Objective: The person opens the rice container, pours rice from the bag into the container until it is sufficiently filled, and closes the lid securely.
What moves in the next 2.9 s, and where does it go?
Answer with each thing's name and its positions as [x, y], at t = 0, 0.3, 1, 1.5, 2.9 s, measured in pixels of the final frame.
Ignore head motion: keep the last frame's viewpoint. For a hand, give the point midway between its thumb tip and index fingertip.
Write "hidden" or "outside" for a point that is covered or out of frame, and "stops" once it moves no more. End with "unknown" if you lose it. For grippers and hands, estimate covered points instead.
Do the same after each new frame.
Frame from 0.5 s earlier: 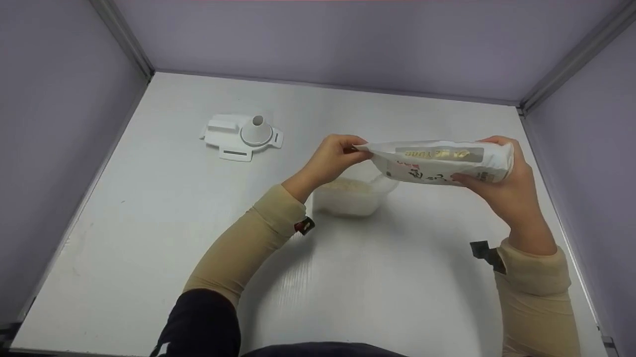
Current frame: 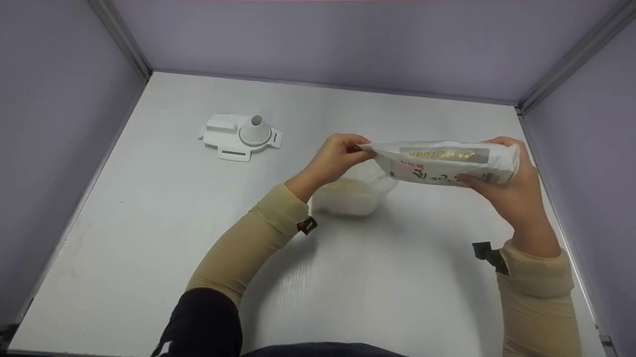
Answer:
white printed rice bag: [444, 163] [445, 163] [446, 163] [441, 162] [421, 160]
left hand: [375, 154] [375, 154] [376, 154] [373, 154] [354, 153]
right hand: [470, 163] [470, 163] [471, 162] [466, 163] [446, 159]

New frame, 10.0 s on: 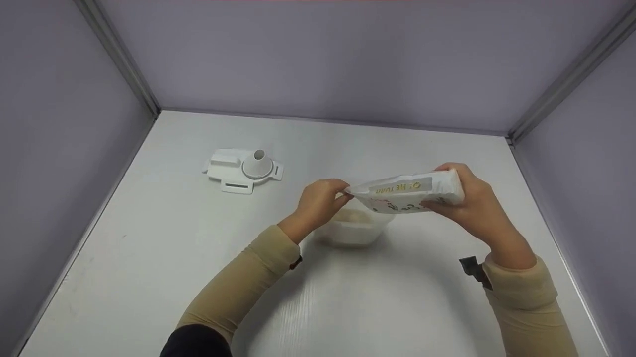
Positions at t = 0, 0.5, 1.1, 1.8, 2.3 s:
white printed rice bag: [405, 192] [405, 190] [395, 189] [386, 190] [405, 195]
left hand: [351, 195] [350, 197] [353, 197] [355, 192] [320, 192]
right hand: [429, 190] [428, 181] [412, 184] [405, 185] [440, 187]

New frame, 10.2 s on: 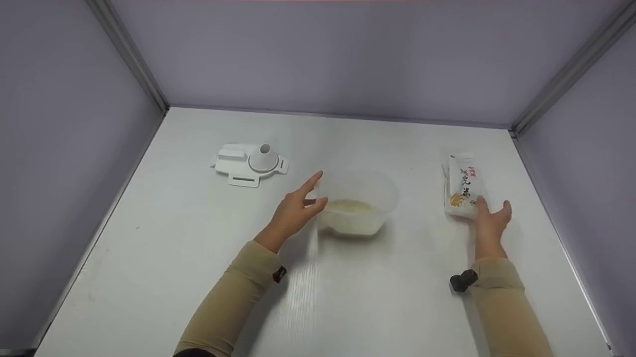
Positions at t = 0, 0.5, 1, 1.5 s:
right hand: [493, 197] [410, 187] [381, 198] [371, 195]

